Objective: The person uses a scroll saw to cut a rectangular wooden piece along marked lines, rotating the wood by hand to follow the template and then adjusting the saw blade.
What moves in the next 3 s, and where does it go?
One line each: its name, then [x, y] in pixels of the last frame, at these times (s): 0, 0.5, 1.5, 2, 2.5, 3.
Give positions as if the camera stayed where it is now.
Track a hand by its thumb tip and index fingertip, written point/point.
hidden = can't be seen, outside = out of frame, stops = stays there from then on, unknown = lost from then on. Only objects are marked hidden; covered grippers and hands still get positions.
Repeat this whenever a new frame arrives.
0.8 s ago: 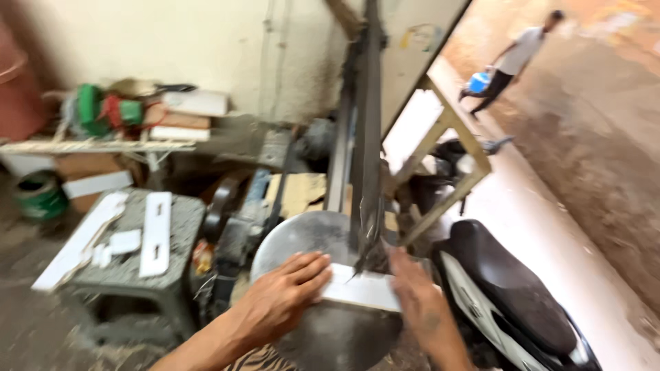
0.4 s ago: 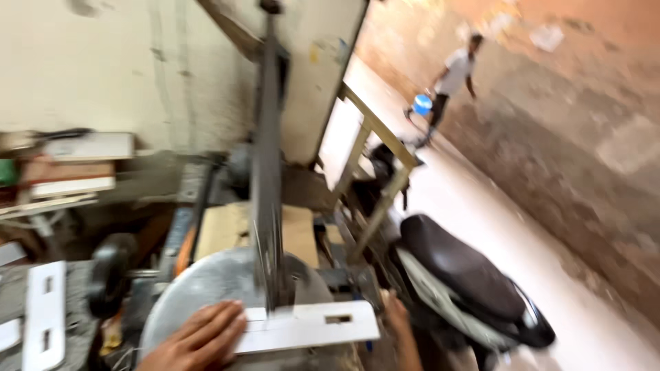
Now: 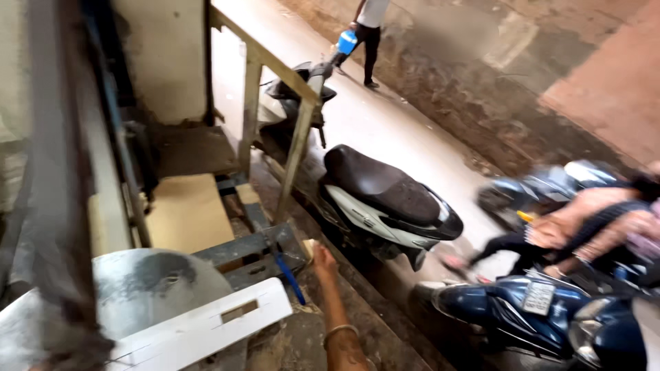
white slotted wooden piece: [191, 333] [185, 348] outside outside outside outside
dark metal scroll saw upper arm: [57, 165] [57, 165] outside outside [35, 157] outside
left hand: outside/[127, 342] outside/[115, 355] outside outside outside/[73, 342] outside
right hand: [318, 242]/[314, 247] [291, 203]/[288, 187] [107, 332]/[136, 281] outside/[47, 294] [212, 236]/[205, 207] outside/[125, 301]

